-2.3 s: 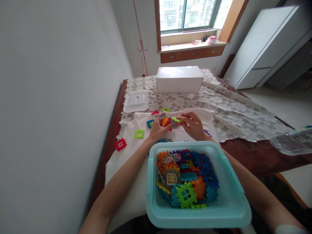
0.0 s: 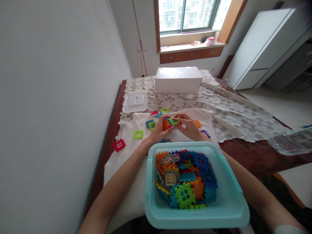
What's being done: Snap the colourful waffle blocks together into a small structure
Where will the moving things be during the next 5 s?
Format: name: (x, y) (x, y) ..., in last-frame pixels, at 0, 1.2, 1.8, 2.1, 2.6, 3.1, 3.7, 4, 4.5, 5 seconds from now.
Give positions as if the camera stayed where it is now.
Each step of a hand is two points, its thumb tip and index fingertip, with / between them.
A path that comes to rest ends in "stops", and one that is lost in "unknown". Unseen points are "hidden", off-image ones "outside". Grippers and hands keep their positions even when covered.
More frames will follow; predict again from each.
lime green window waffle block: (173, 122) (179, 122) (176, 126) (176, 124) (178, 125) (180, 124) hidden hidden hidden (182, 115)
left hand: (174, 128)/(170, 118) (165, 127)/(172, 118) (167, 123)/(168, 117) (167, 122)/(168, 119) (173, 131)/(174, 119) (169, 132)/(173, 119) (169, 133)/(173, 120) (169, 132)/(173, 120) (171, 133)/(172, 120) (173, 132)/(173, 123)
right hand: (176, 124)/(171, 121) (179, 123)/(175, 123) (174, 131)/(167, 121) (173, 130)/(168, 121) (175, 129)/(170, 119) (177, 129)/(171, 120) (177, 128)/(171, 120) (178, 128)/(170, 120) (175, 126)/(173, 116) (182, 118)/(182, 109)

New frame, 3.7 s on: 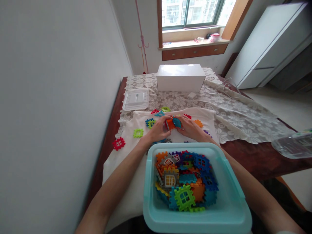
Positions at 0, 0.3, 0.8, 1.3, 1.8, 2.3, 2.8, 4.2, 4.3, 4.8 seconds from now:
lime green window waffle block: hidden hidden hidden (183, 114) (174, 126) stops
left hand: (169, 132)/(173, 120) (169, 132)/(174, 120) (171, 133)/(172, 119) (174, 132)/(174, 122) (173, 133)/(176, 122) (174, 133)/(177, 122) (176, 136)/(178, 121) (173, 128)/(175, 125) stops
right hand: (178, 127)/(172, 119) (178, 128)/(171, 119) (176, 126)/(174, 115) (183, 118)/(184, 109) (176, 122)/(176, 121) (175, 122)/(175, 122) (174, 122)/(173, 121) (179, 121)/(173, 122) stops

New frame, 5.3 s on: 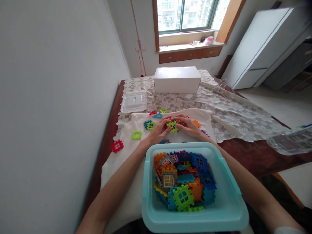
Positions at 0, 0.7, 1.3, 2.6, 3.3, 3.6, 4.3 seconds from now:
left hand: (172, 129)/(174, 124) (173, 130)/(170, 129) (174, 129)/(174, 126) (170, 126)/(171, 118) (170, 130)/(169, 114) (169, 127)/(167, 113) (166, 123)/(166, 113)
right hand: (175, 126)/(170, 121) (175, 126)/(170, 120) (175, 126)/(170, 119) (175, 126)/(169, 121) (176, 130)/(170, 116) (175, 129)/(171, 117) (173, 130)/(173, 114)

